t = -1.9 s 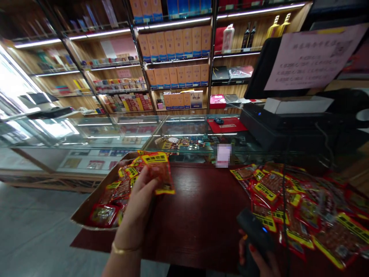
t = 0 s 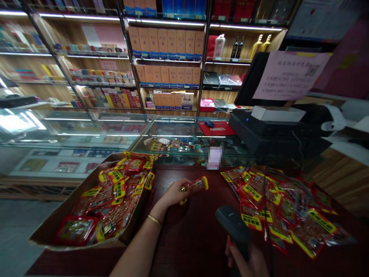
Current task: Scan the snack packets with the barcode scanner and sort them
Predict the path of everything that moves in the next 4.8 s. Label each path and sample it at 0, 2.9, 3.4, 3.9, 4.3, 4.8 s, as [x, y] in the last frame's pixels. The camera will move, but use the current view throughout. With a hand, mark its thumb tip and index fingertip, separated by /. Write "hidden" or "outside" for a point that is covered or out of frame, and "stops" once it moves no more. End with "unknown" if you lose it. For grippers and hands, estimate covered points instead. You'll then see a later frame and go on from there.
black handheld barcode scanner: [234, 226] [238, 232] [240, 224] [237, 222] [233, 216] [232, 211]
yellow-edged snack packet: [194, 188] [184, 180] [192, 175] [194, 177] [197, 181] [200, 182]
left hand: [188, 194]/[193, 186] [185, 175]/[186, 176] [189, 178]/[190, 178] [190, 181]/[192, 180] [192, 184]/[194, 182] [194, 185]/[196, 183]
right hand: [228, 239]/[226, 253] [234, 237]/[228, 241] [233, 229]/[229, 231] [232, 228]/[225, 232] [228, 223]/[221, 225] [225, 218]/[221, 227]

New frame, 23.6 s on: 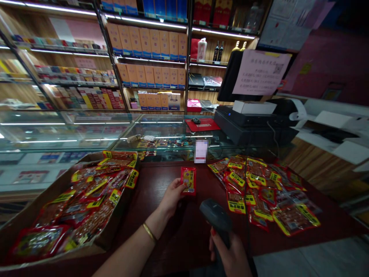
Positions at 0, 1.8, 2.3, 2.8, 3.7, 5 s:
black handheld barcode scanner: [217, 219] hidden [226, 222] [227, 223] [225, 222] [214, 229]
small red snack packet: [188, 182] [240, 164] stops
yellow-edged snack packet: hidden hidden [130, 145] [190, 184] [191, 184] [189, 188]

